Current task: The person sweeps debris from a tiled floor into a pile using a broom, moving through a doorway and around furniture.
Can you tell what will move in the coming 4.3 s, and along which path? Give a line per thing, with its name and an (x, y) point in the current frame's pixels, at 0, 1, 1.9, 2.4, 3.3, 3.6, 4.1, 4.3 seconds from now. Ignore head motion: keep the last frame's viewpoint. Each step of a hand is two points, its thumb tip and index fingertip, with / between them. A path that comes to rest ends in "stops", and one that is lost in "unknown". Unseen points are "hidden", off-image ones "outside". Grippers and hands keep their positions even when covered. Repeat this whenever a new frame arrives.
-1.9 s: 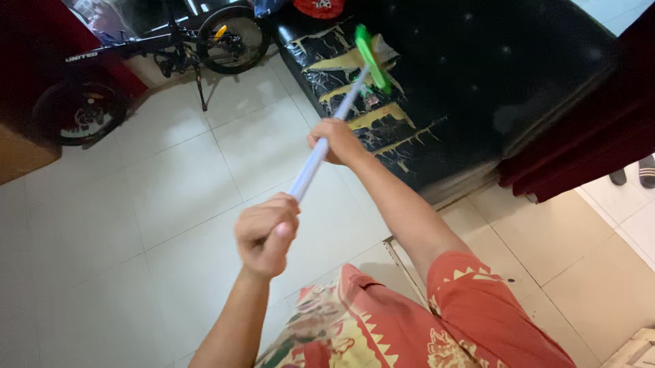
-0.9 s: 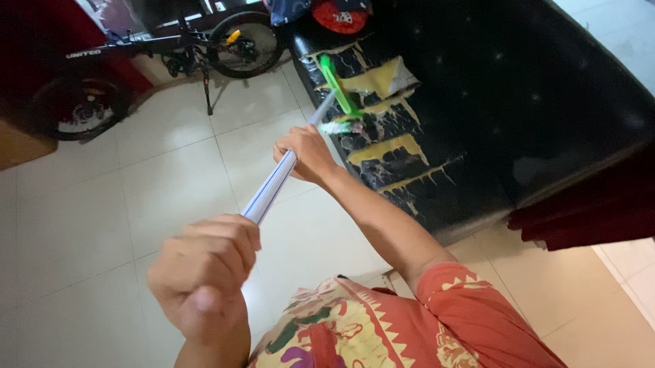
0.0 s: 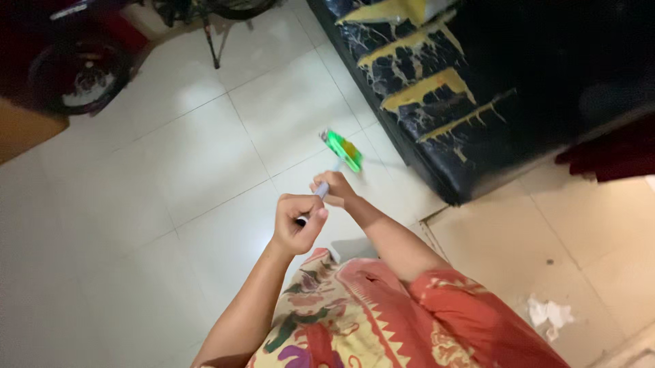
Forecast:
green broom with pale handle: (330, 179) (330, 214) (467, 312) (589, 326) outside outside outside outside
green snack wrapper: (327, 137) (376, 208) (561, 317) stops
left hand: (324, 210)/(308, 226) (279, 205)/(267, 222) (472, 323)/(453, 323) outside outside outside outside outside
right hand: (312, 188)/(321, 189) (319, 212)/(320, 211) (424, 295)/(427, 288) (528, 312)/(529, 301) (613, 257)/(609, 245) (635, 241)/(636, 233) outside outside

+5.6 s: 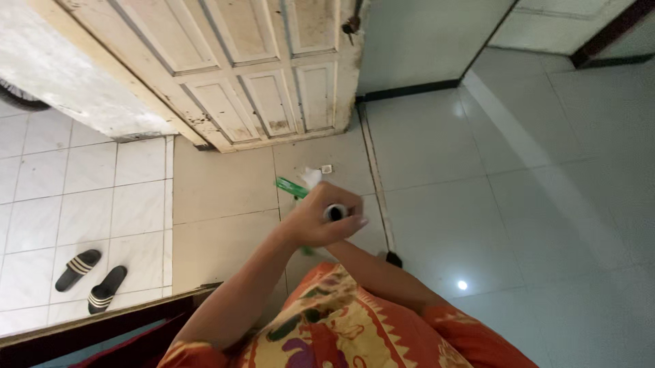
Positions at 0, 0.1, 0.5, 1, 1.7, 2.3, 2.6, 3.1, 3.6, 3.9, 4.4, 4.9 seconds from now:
green broom with pale handle: (325, 220) (307, 207) (434, 177) (406, 175) (421, 107) (412, 61) (444, 59) (468, 69) (438, 143) (429, 184) (525, 222) (507, 253)
green snack wrapper: (291, 187) (253, 165) (209, 142) (209, 142) (209, 142) (209, 142) (209, 142) (209, 142) (209, 142) hidden hidden hidden
crumpled white tissue: (283, 178) (277, 176) (271, 118) (271, 118) (271, 118) (271, 118) (271, 118) (271, 118) hidden hidden hidden hidden
small square packet: (326, 169) (326, 169) (337, 167) (368, 162) (322, 147) (322, 147) (322, 147) (322, 147) hidden hidden hidden hidden
cream and brown paneled door: (251, 61) (251, 61) (251, 61) (251, 61) (251, 61) (251, 61) (206, 10) (246, 27) (278, 75) (298, 123) (344, 155) (344, 155)
left hand: (356, 220)/(343, 228) (396, 215)/(379, 219) (427, 166)/(422, 176) (475, 187)/(468, 192) (444, 100)/(435, 107) (436, 24)/(426, 37) (442, 4)/(435, 23) (465, 13)/outside (432, 78)/(380, 70) (421, 128)/(361, 141) (621, 242)/(593, 253) (599, 265)/(591, 275)
right hand: (306, 214)/(304, 215) (305, 205)/(304, 207) (403, 184)/(402, 185) (391, 196)/(386, 196) (393, 131)/(394, 130) (387, 35)/(381, 23) outside (412, 41)/(394, 32) (417, 164)/(403, 141) (408, 208)/(418, 204) (486, 244)/(481, 241) (476, 276)/(468, 268)

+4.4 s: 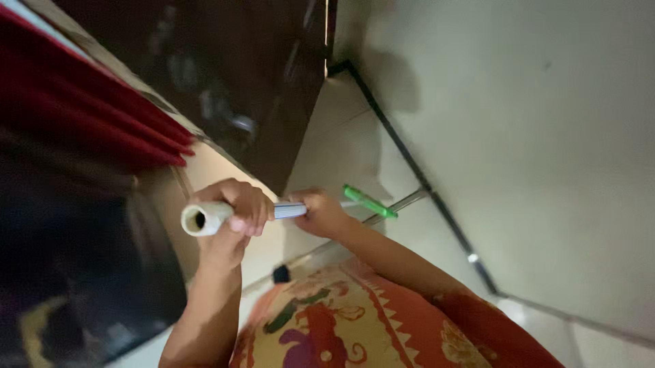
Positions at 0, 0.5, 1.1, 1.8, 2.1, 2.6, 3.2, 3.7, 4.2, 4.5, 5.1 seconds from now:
green broom with pale handle: (302, 210) (309, 258) (346, 215) (349, 149) (326, 160) (363, 129) (317, 159) (300, 159) (248, 105) (232, 112) (187, 107)
cream and brown paneled door: (230, 77) (230, 77) (230, 77) (230, 77) (230, 77) (230, 77) (230, 77) (230, 77) (230, 77) outside outside
left hand: (248, 220)/(248, 222) (290, 300)/(285, 303) (326, 248)/(327, 258) (350, 162)/(351, 168) (350, 155)/(347, 163) (359, 124)/(363, 136) (312, 167)/(312, 185) (325, 147)/(320, 159) (248, 96)/(244, 119) (203, 84)/(215, 103) (170, 59)/(153, 46)
right hand: (293, 214)/(295, 210) (296, 259)/(302, 253) (333, 219)/(338, 216) (339, 170)/(347, 167) (319, 184)/(324, 181) (355, 155)/(361, 148) (312, 179)/(315, 175) (287, 176)/(290, 173) (265, 141)/(249, 144) (236, 77)/(235, 59) (266, 109)/(265, 103)

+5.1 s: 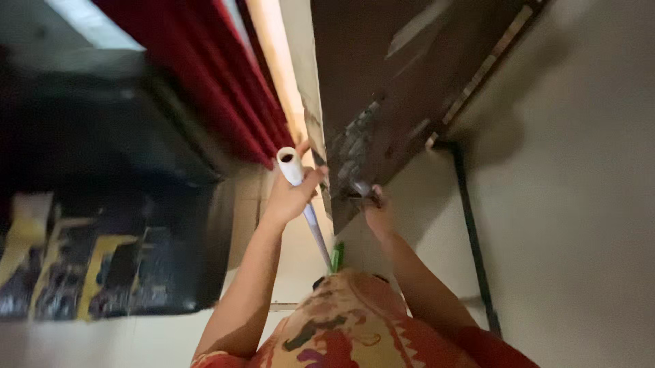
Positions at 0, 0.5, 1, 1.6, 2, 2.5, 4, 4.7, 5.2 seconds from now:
green broom with pale handle: (312, 220) (452, 258) (631, 260) outside (528, 233) (377, 256) (324, 162) (264, 122) (307, 82)
cream and brown paneled door: (399, 92) (598, 136) outside (533, 95) stops
left hand: (323, 172)/(311, 146) (493, 253)/(528, 224) outside outside outside/(624, 241) (406, 262)/(407, 271) (361, 119)/(359, 150) (267, 123)/(259, 132) (280, 47)/(277, 59)
right hand: (364, 198)/(365, 192) (519, 257)/(565, 249) outside (606, 247)/(631, 217) (490, 244)/(477, 234) (368, 270)/(361, 265) (325, 202)/(319, 199) (259, 139)/(273, 140) (301, 114)/(299, 110)

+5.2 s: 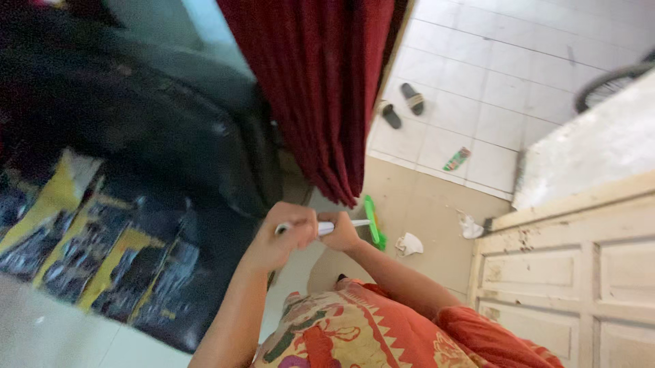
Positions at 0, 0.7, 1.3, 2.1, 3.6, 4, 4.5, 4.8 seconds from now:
green broom with pale handle: (333, 227) (474, 123) (477, 180) (527, 223) (622, 95) outside (654, 54) outside
left hand: (310, 231)/(302, 239) (485, 133)/(465, 126) (507, 151)/(493, 148) (594, 184)/(565, 180) outside/(651, 69) outside outside outside
right hand: (314, 233)/(314, 224) (433, 127)/(438, 139) (445, 180)/(444, 188) (490, 216)/(489, 220) (569, 105)/(573, 113) (594, 68)/(600, 75) (593, 76)/(602, 76) (623, 36)/(634, 45)

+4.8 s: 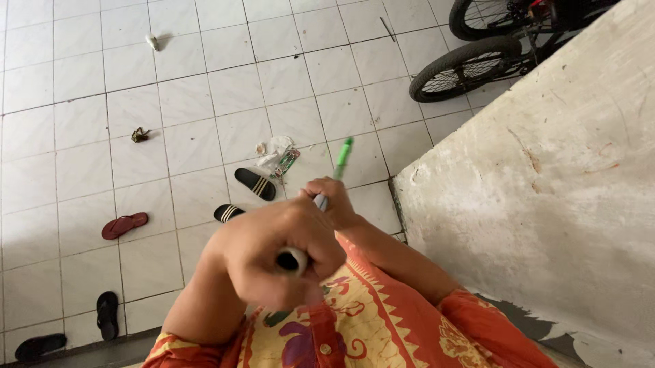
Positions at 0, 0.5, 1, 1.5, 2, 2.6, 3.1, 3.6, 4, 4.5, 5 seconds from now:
green broom with pale handle: (321, 201) (295, 158) (265, 190) (213, 258) (282, 325) (262, 318) outside outside outside outside outside
green snack wrapper: (287, 162) (280, 167) (200, 135) (200, 135) (200, 135) (200, 135) hidden hidden hidden hidden hidden
left hand: (307, 283)/(287, 267) (342, 170)/(325, 176) (267, 181)/(269, 184) (252, 290)/(256, 300) (275, 298)/(286, 305) outside outside outside outside outside outside
right hand: (303, 199)/(321, 203) (284, 177)/(293, 172) (265, 213)/(262, 214) (233, 276)/(235, 263) (318, 313)/(313, 323) (276, 304)/(274, 307) outside outside outside outside outside

